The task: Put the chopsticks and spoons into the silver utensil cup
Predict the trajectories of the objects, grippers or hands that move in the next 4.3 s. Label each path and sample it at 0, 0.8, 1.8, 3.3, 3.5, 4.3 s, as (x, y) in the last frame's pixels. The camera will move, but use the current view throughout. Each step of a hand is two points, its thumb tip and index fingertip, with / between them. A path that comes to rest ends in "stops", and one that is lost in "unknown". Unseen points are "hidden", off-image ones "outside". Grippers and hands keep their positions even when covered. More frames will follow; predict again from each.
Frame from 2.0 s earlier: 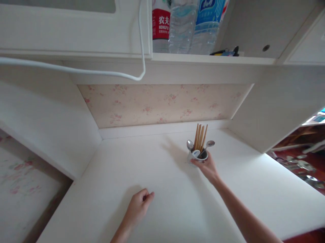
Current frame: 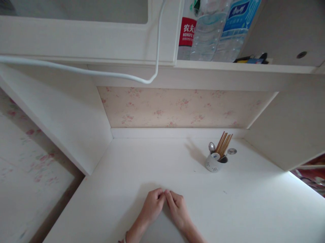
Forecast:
silver utensil cup: (215, 163) (215, 163) (215, 163) hidden (209, 165) (158, 235)
bunch of wooden chopsticks and spoons: (222, 146) (222, 146) (222, 146) hidden (213, 147) (142, 195)
left hand: (165, 191)/(161, 201) (165, 191)/(163, 202) (165, 191)/(163, 202) (167, 191)/(159, 201) (161, 185)/(155, 196) (141, 176)/(145, 169)

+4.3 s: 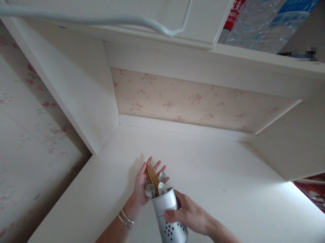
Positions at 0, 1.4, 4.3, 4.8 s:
silver utensil cup: (170, 217) (164, 223) hidden hidden
bunch of wooden chopsticks and spoons: (154, 180) (147, 182) (131, 148) (138, 145)
left hand: (148, 163)/(151, 158) (145, 162)/(146, 166) (140, 134)/(137, 131) (144, 148)/(143, 144)
right hand: (166, 216)/(165, 206) (168, 209)/(154, 216) unknown

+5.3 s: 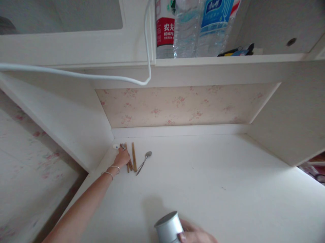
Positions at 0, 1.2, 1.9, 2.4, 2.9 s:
silver utensil cup: (169, 229) (168, 229) (171, 221) (160, 149) (148, 142)
metal spoon: (144, 161) (144, 161) (151, 162) (136, 152) (130, 146)
left hand: (128, 153)/(128, 153) (134, 157)/(138, 153) (155, 163)/(155, 159) (150, 160)/(151, 156) (145, 157)/(146, 154)
right hand: (181, 240)/(165, 229) (180, 242)/(164, 230) (181, 235)/(165, 215) (156, 153)/(162, 144) (146, 148)/(155, 138)

